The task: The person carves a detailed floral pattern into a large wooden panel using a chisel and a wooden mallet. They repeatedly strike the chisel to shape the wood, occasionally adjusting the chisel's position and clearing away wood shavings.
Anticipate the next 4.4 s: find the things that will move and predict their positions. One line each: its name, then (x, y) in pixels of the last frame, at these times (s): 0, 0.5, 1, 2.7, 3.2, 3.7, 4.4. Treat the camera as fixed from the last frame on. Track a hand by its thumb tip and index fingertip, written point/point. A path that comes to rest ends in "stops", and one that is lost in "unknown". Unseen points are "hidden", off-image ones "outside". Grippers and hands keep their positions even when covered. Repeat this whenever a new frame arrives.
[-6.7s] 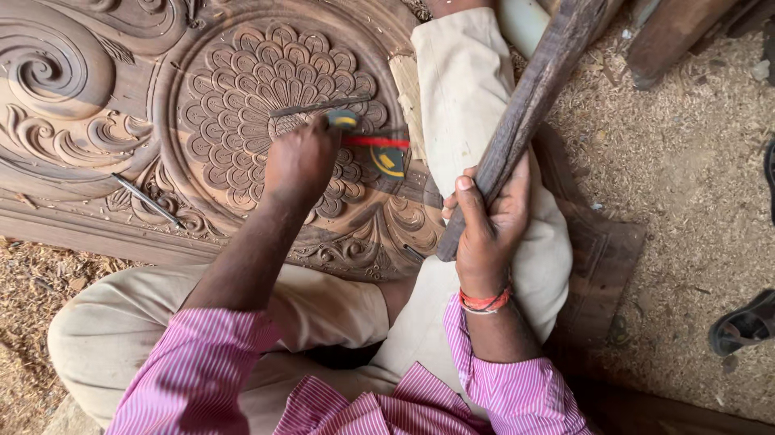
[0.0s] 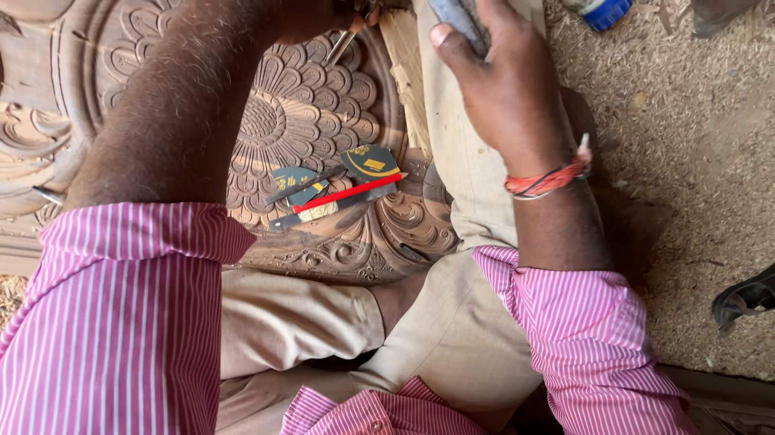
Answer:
long dark wooden mallet: (458, 19) (512, 13) (507, 71) (219, 62) (479, 84) (424, 108) (340, 43)
steel carving chisel: hidden hidden (278, 55) hidden (155, 176) (183, 164) (162, 174)
right hand: (449, 23)/(461, 2) outside outside/(485, 2) (311, 41)/(280, 21) outside/(471, 7) (409, 106)/(409, 93) (370, 95)/(389, 31)

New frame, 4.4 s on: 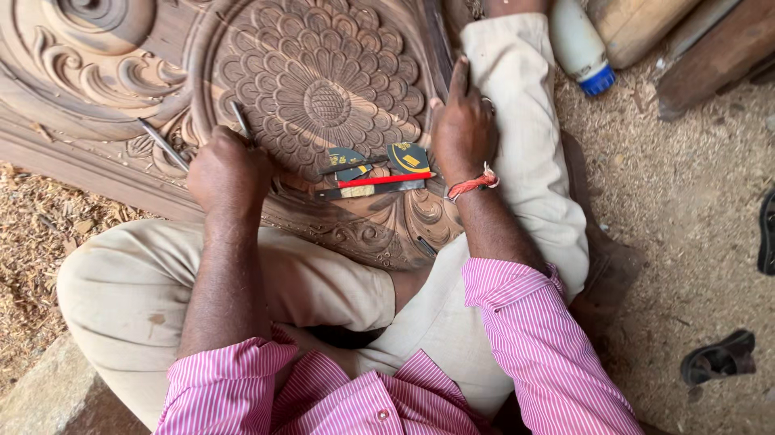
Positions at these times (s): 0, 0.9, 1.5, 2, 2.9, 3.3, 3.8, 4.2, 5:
long dark wooden mallet: (441, 51) (453, 63) stops
steel carving chisel: (242, 124) (250, 146) (256, 161) stops
larger green and yellow sandpaper piece: (409, 158) (368, 66) (356, 53) (393, 81) (362, 93) (358, 96) (370, 113) (373, 113) (449, 146)
left hand: (255, 150)/(234, 148) (275, 87)/(254, 87) (263, 65)/(247, 63) (264, 69)/(248, 68) (265, 64)/(248, 64) (264, 62)/(246, 61) (261, 61)/(242, 59) (262, 62)/(243, 59) (341, 184)/(323, 142)
right hand: (433, 105)/(466, 56) (344, 69)/(344, 57) (342, 44)/(339, 35) (389, 67)/(381, 62) (345, 80)/(349, 76) (338, 87)/(343, 80) (345, 98)/(344, 92) (340, 103)/(338, 97) (430, 165)/(432, 135)

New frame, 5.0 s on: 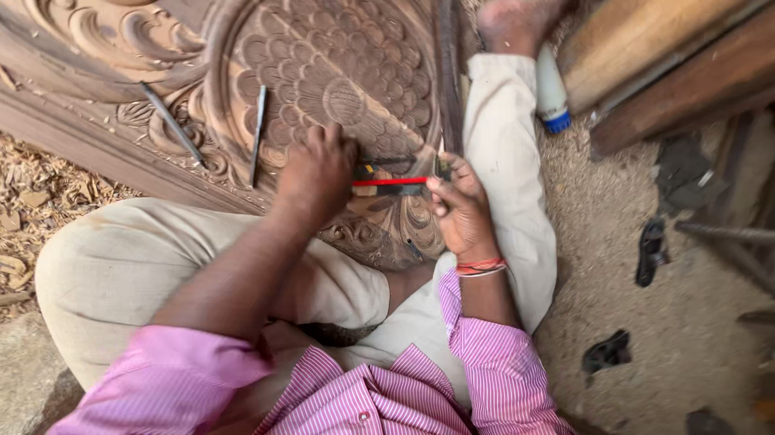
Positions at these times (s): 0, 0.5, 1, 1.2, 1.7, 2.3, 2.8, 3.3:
red pencil: (390, 181) (416, 214) (396, 231) stops
larger green and yellow sandpaper piece: (440, 163) (463, 185) (414, 179) (409, 169) (398, 164) (394, 165) (380, 180) (400, 172)
left hand: (347, 184)/(336, 142) (387, 239)/(386, 224) (326, 224)/(305, 212) (250, 125)/(250, 116) (266, 100)/(261, 85) (273, 107)/(268, 95) (279, 109)/(274, 96) (280, 110)/(274, 98)
right hand: (436, 177)/(439, 151) (478, 168)/(455, 166) (412, 184)/(414, 170) (408, 173)/(411, 152) (397, 174)/(401, 158) (393, 175)/(396, 156) (384, 182)/(389, 166) (396, 175)/(401, 162)

